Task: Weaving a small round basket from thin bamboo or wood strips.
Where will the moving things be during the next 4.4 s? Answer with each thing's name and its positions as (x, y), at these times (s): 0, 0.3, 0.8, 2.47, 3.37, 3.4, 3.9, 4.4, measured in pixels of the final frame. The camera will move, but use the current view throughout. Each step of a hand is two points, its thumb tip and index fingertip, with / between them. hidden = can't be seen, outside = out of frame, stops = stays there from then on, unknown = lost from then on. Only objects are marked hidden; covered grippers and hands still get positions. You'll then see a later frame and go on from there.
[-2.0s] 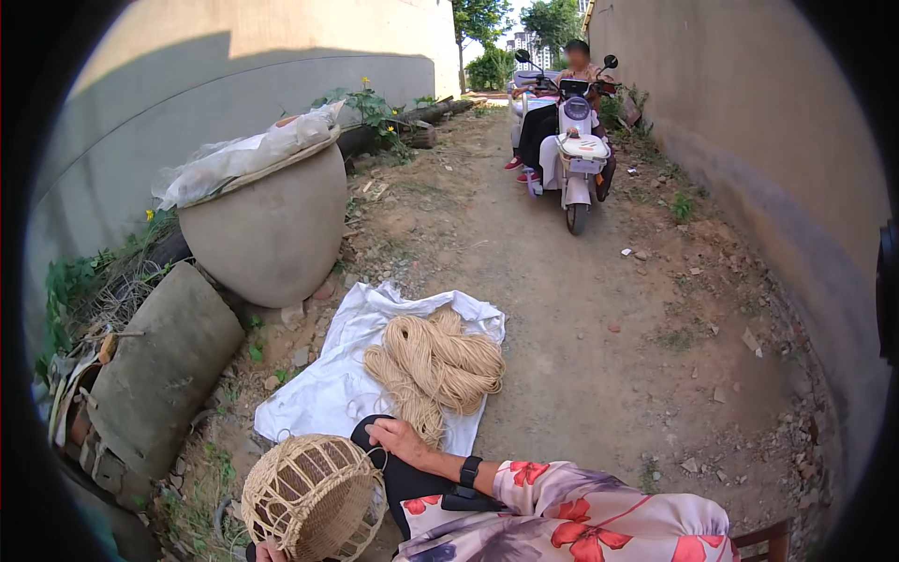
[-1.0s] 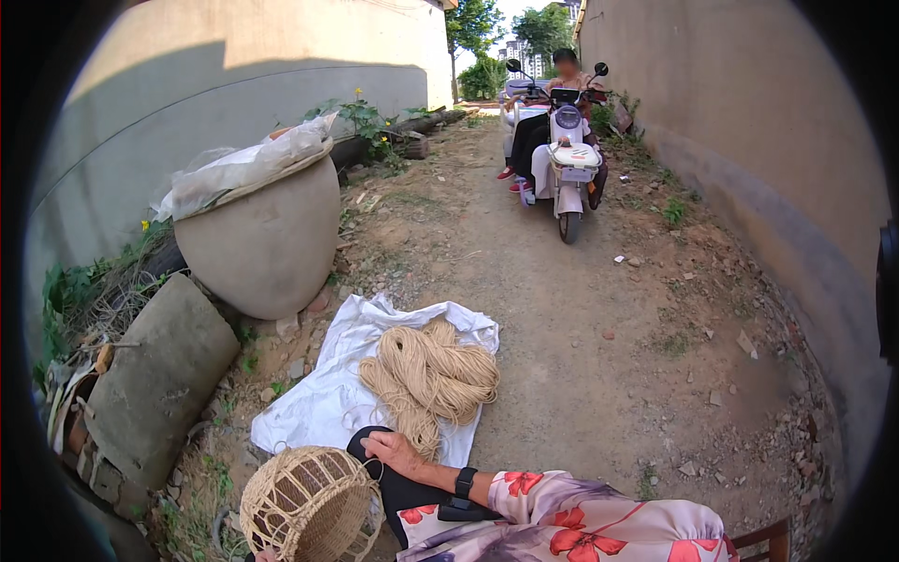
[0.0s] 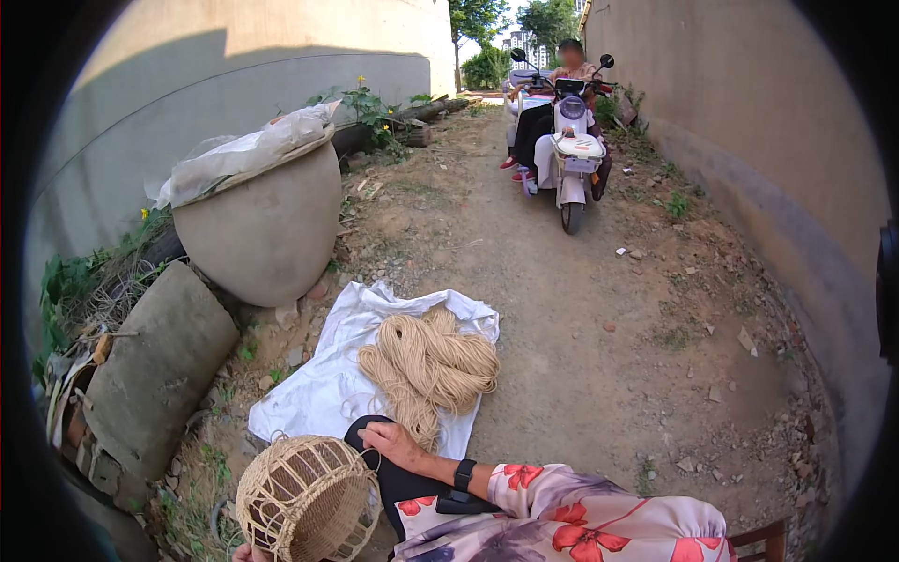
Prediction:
thin tan weaving strand: (371, 457) (371, 456) (373, 454) (338, 466) (290, 506) (291, 503) (310, 496) hidden
left hand: (254, 546)/(255, 546) (257, 542)/(257, 541) (253, 543)/(247, 536) (272, 528)/(290, 541) (283, 522)/(287, 511) (286, 521)/(284, 508) (299, 520)/(286, 488) (295, 522)/(285, 481)
right hand: (362, 434)/(370, 444) (363, 434)/(370, 444) (363, 433)/(370, 442) (367, 473)/(354, 477) (312, 511)/(309, 509) (313, 504)/(312, 503) (317, 488)/(315, 481) (311, 512)/(311, 504)

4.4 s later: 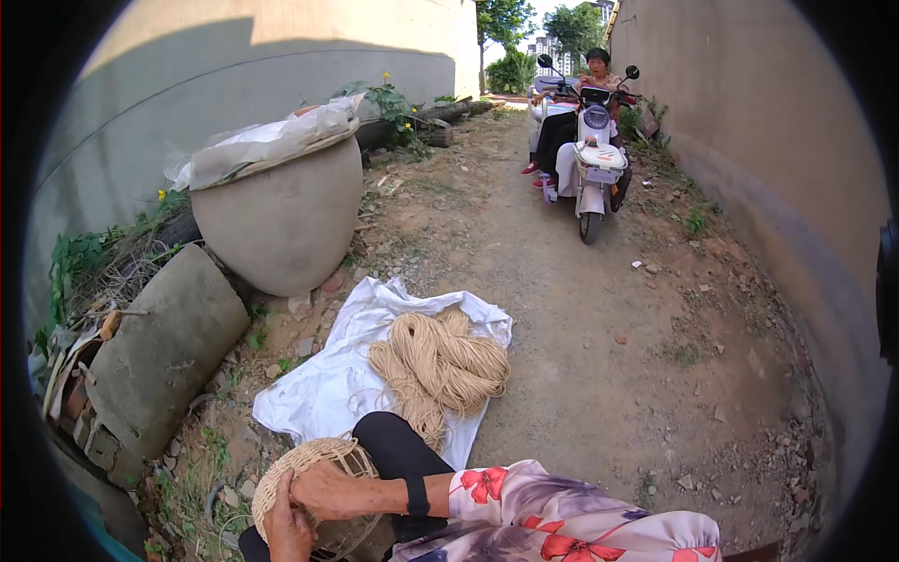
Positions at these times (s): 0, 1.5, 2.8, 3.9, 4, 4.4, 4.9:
thin tan weaving strand: hidden hidden (369, 418) (307, 505) (306, 507) (306, 505) (301, 500)
left hand: (293, 514)/(286, 472) (309, 523)/(309, 517) (301, 532)/(298, 533) (291, 526)/(303, 534) (284, 524)/(299, 534) (302, 526)/(306, 533) (262, 547)/(278, 554)
right hand: (310, 504)/(311, 496) (367, 437)/(369, 416) (412, 385)/(405, 377) (347, 493)/(327, 494) (346, 493)/(325, 496) (345, 498)/(330, 501) (352, 474)/(340, 478)

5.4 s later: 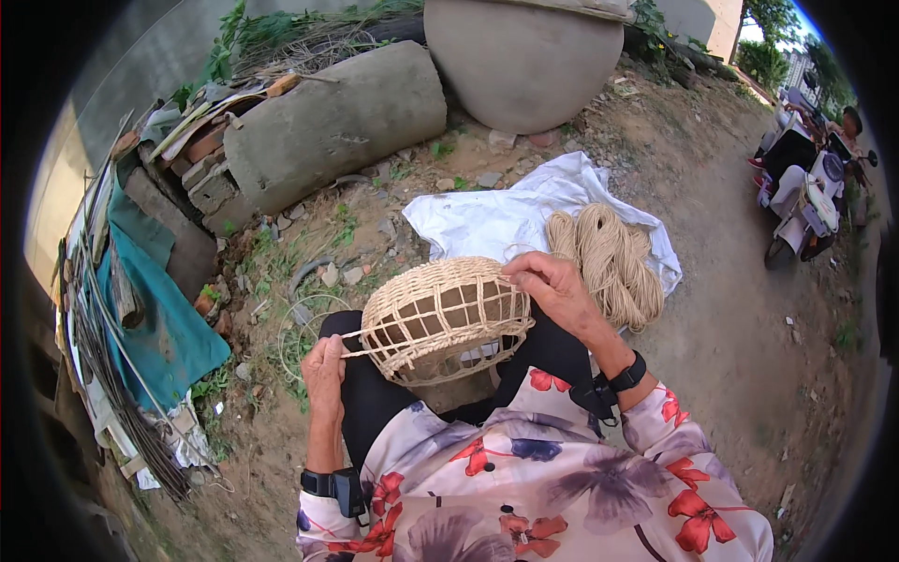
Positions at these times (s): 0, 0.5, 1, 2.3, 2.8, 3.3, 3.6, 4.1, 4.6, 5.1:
thin tan weaving strand: (379, 327) (416, 378) (407, 377) hidden hidden hidden hidden hidden hidden (293, 360)
left hand: (349, 341)/(354, 355) (419, 330)/(401, 336) (390, 332)/(386, 314) (419, 315)/(413, 307) (420, 317)/(412, 306) (418, 316)/(410, 305) (419, 316)/(410, 306) (418, 316)/(410, 306) (414, 320)/(409, 313) (214, 372)/(208, 368)
right hand: (521, 279)/(508, 273) (534, 307)/(522, 285) (532, 304)/(527, 290) (515, 302)/(516, 291) (514, 302)/(515, 290) (514, 302)/(515, 291) (514, 301)/(515, 291) (513, 302)/(514, 290) (517, 299)/(518, 283) (532, 302)/(534, 293)

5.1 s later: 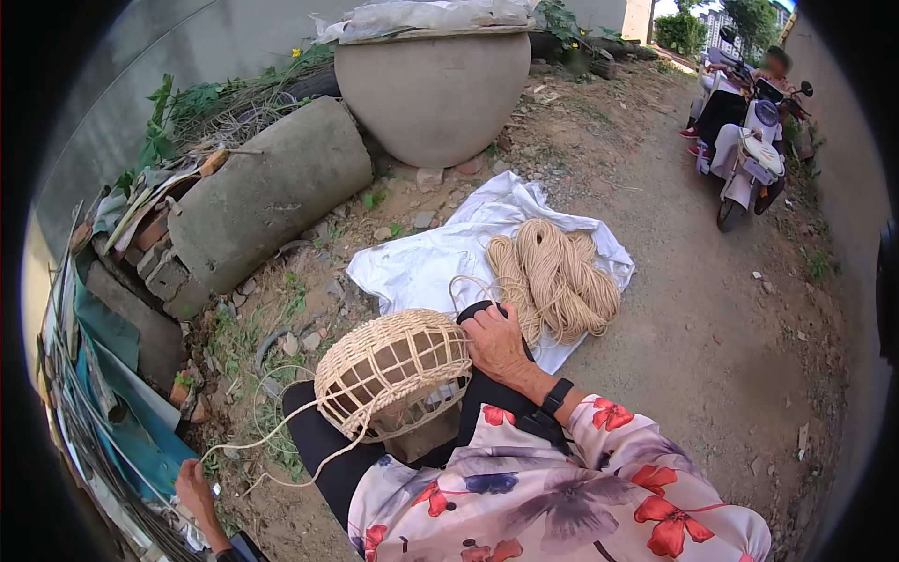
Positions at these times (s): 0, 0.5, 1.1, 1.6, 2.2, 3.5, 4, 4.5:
small round woven basket: (393, 375) (385, 375) (393, 375) (377, 383) (377, 380) (377, 377) (388, 370) (381, 375)
thin tan weaving strand: (267, 437) (293, 429) (300, 475) (308, 448) (369, 390) (336, 392) (405, 451) (380, 381)
left hand: (199, 460)/(192, 457) (354, 392)/(347, 390) (219, 482)/(212, 474) (297, 473)/(295, 463) (346, 406)/(349, 376) (315, 401)/(306, 380) (356, 391)/(357, 352) (320, 412)/(311, 393)
right hand: (472, 340)/(471, 331) (469, 337)/(464, 328) (464, 319)/(454, 314) (368, 411)/(339, 383) (384, 387)/(396, 384) (358, 398)/(345, 386) (378, 375)/(376, 367) (420, 341)/(412, 326)

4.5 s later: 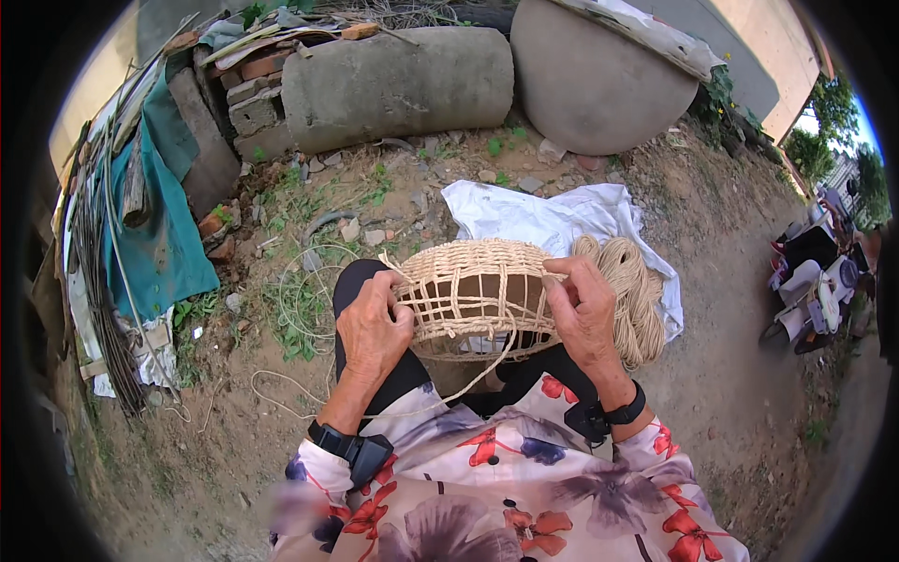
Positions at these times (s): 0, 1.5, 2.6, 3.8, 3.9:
thin tan weaving strand: (485, 303) (616, 345) (527, 318) (573, 309) (575, 309)
left hand: (394, 305)/(397, 282) (407, 312)/(399, 308) (423, 316)/(416, 312) (376, 315)/(375, 312) (373, 327)/(372, 323)
right hand: (547, 287)/(549, 269) (682, 307)/(687, 297) (569, 344)/(573, 323) (638, 304)/(638, 304) (633, 306)/(634, 305)

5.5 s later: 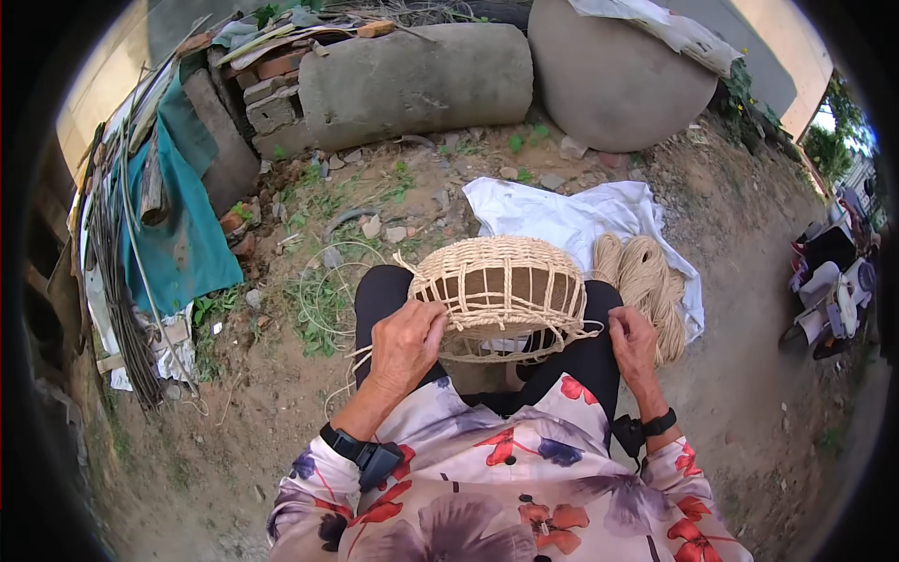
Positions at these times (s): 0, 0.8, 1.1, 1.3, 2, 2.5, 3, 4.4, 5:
small round woven basket: (496, 298) (499, 297) (500, 296) (493, 297) (471, 306) (483, 291) (522, 294) (497, 299) (495, 298)
thin tan weaving strand: (471, 312) (482, 296) (361, 360) (363, 355) (449, 341) (465, 331) (497, 346) (518, 369) (517, 330)
left hand: (441, 319)/(440, 315) (439, 319)/(450, 299) (449, 323)/(458, 308) (447, 323)/(448, 312) (491, 302)/(495, 310) (514, 291)/(517, 298) (551, 303)/(561, 301) (524, 297)/(559, 270) (501, 312)/(513, 300)
right hand: (615, 319)/(614, 315) (531, 298)/(518, 284) (516, 324)/(495, 313) (565, 304)/(547, 290) (548, 315)/(553, 299) (548, 310)/(534, 292) (547, 322)/(545, 264) (543, 304)/(550, 309) (588, 304)/(592, 303)

